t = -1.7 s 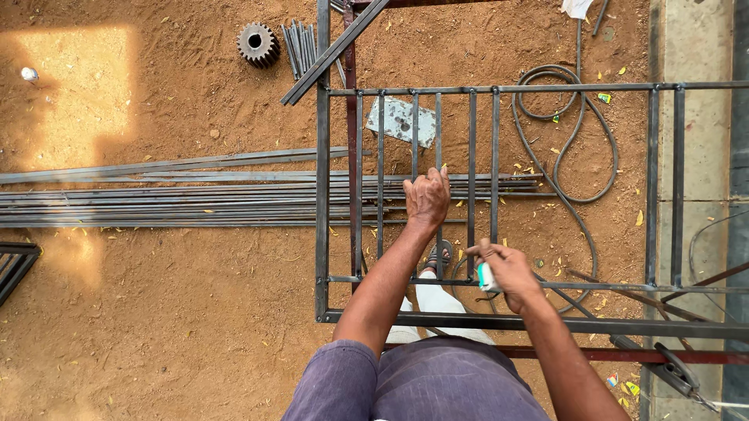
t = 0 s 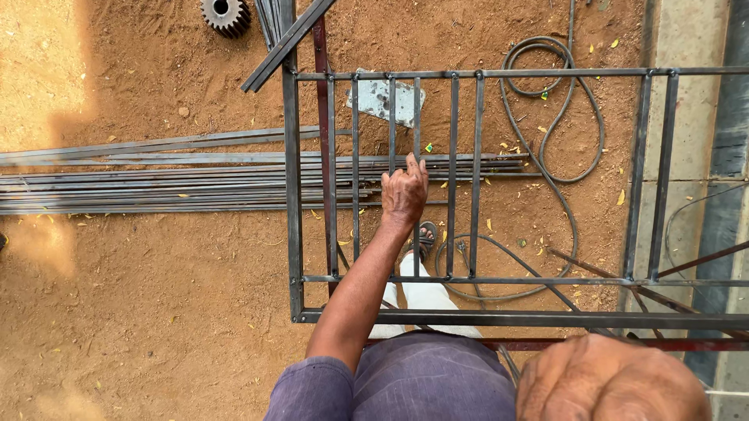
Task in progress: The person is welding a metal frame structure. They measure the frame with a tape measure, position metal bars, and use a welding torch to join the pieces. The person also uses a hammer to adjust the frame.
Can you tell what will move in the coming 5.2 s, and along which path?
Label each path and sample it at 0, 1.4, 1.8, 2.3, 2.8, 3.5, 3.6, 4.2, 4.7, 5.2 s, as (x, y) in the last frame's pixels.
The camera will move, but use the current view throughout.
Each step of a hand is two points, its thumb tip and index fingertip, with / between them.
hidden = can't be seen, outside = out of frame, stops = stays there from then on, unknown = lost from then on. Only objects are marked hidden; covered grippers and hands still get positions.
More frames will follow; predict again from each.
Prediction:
white and green tape measure: hidden (548, 102) (549, 102) (549, 103) (555, 99) (573, 107) (572, 107) (571, 108) (553, 100) (548, 101)

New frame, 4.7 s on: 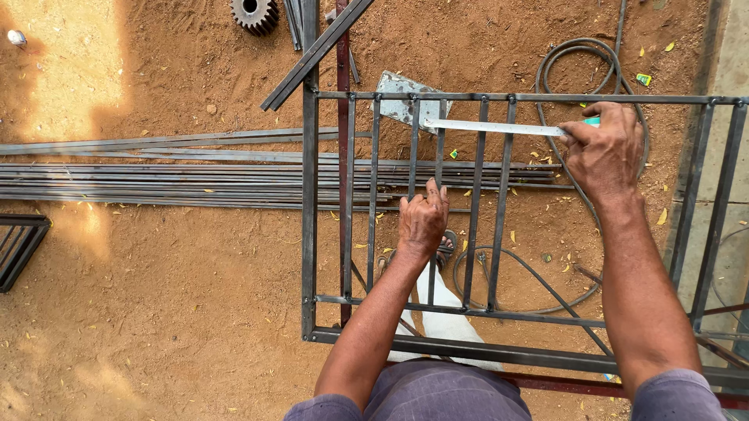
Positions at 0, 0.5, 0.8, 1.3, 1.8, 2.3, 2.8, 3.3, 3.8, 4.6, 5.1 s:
white and green tape measure: (589, 125) (583, 126) (584, 123) (584, 124) (596, 121) (615, 122) (616, 121) (605, 120) (502, 140) (505, 130) (504, 129)
right hand: (564, 137)/(566, 135) (559, 137)/(561, 134) (560, 135)/(561, 134) (557, 136)/(559, 135) (570, 134)/(570, 132) (590, 133)/(589, 133) (589, 130)/(588, 129) (583, 126)/(588, 115) (494, 141)/(494, 127) (507, 121)/(516, 110) (551, 301)/(556, 300)

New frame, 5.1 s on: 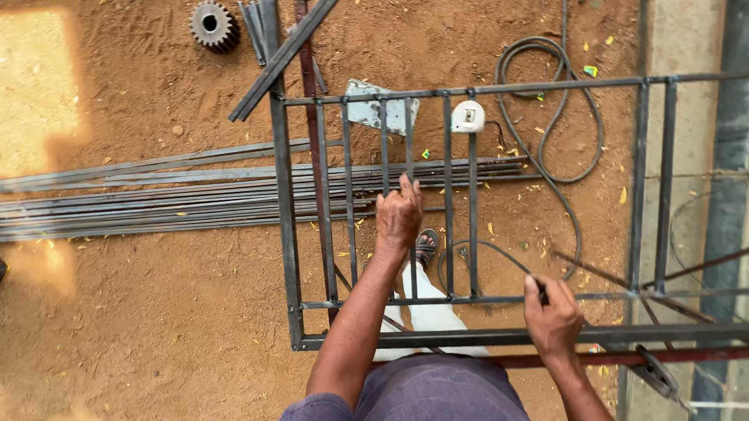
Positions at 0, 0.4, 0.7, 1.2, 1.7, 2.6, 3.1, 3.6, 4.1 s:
black welding electrode holder with rod: (653, 373) (653, 373) (654, 377) (665, 402) (668, 386) (405, 264) (407, 257) (410, 259) (466, 262)
short square steel bar: (411, 198) (397, 196) (395, 205) (406, 198) (410, 200) (411, 197) (411, 198) (410, 200) (414, 194)
right hand: (529, 279)/(534, 277) (566, 337)/(573, 356) (628, 335)/(605, 321) (671, 349)/(672, 378) (630, 324)/(711, 300) (425, 235)/(476, 175) (426, 235)/(472, 177) (427, 236)/(474, 177) (462, 227)/(524, 181)

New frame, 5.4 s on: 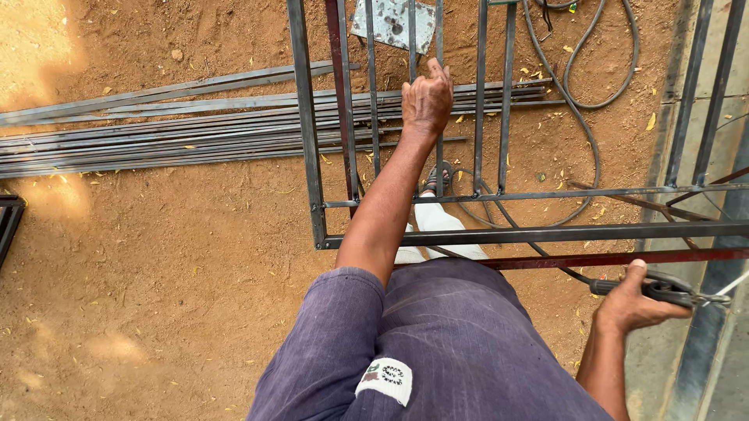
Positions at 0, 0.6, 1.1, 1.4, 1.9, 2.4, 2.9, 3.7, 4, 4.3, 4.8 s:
white and green tape measure: outside outside outside outside (585, 51) outside (626, 296) (613, 205) (596, 170) (592, 161) (591, 159)
black welding electrode holder with rod: (661, 290) (618, 274) (617, 242) stops
short square steel bar: (440, 97) (440, 92) (444, 83) (441, 81) (439, 82) (453, 85) stops
left hand: (446, 70)/(437, 75) (447, 69)/(438, 73) (448, 96)/(434, 62) (448, 90)/(436, 60) (446, 90)/(435, 84) (459, 86)/(449, 83) (462, 81)/(452, 80) (462, 85)/(453, 82) (460, 87)/(450, 85) stops
right hand: (638, 273)/(682, 292) (614, 251)/(630, 276) (554, 205)/(613, 195) (499, 38)/outside (569, 55)/(564, 54) outside/(599, 404) outside (579, 218)/(583, 203) (573, 180)/(575, 178) (572, 171)/(570, 172) (569, 169)/(569, 169)

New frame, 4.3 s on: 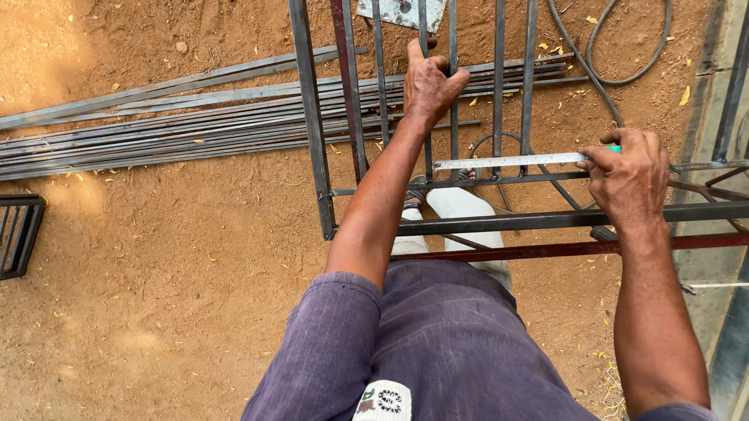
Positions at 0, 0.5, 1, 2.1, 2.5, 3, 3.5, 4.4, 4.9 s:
white and green tape measure: (609, 152) (607, 150) (641, 147) (637, 148) (679, 59) outside outside outside outside
left hand: (463, 72)/(449, 71) (463, 74)/(449, 73) (461, 74)/(449, 75) (463, 73)/(451, 80) (462, 80)/(449, 83) (471, 95)/(457, 95) stops
right hand: (587, 159)/(585, 160) (583, 157)/(583, 157) (611, 157)/(611, 155) (608, 156)/(611, 154) (641, 75)/(647, 67) outside outside outside outside

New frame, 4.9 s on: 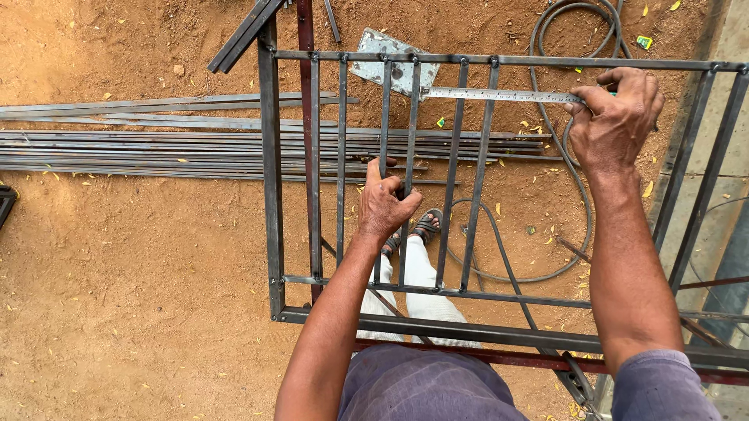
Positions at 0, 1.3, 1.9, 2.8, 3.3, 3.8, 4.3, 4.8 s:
white and green tape measure: (604, 96) (602, 99) (603, 98) (573, 265) (568, 270) stops
short square steel bar: (408, 174) (409, 174) (410, 174) (419, 173) stops
left hand: (413, 194)/(405, 193) (414, 191)/(405, 192) (414, 192)/(405, 193) (428, 174)/(416, 169) stops
right hand: (576, 107)/(575, 102) (569, 106)/(574, 103) (572, 106)/(575, 103) (549, 264)/(551, 261) (546, 269)/(546, 269) stops

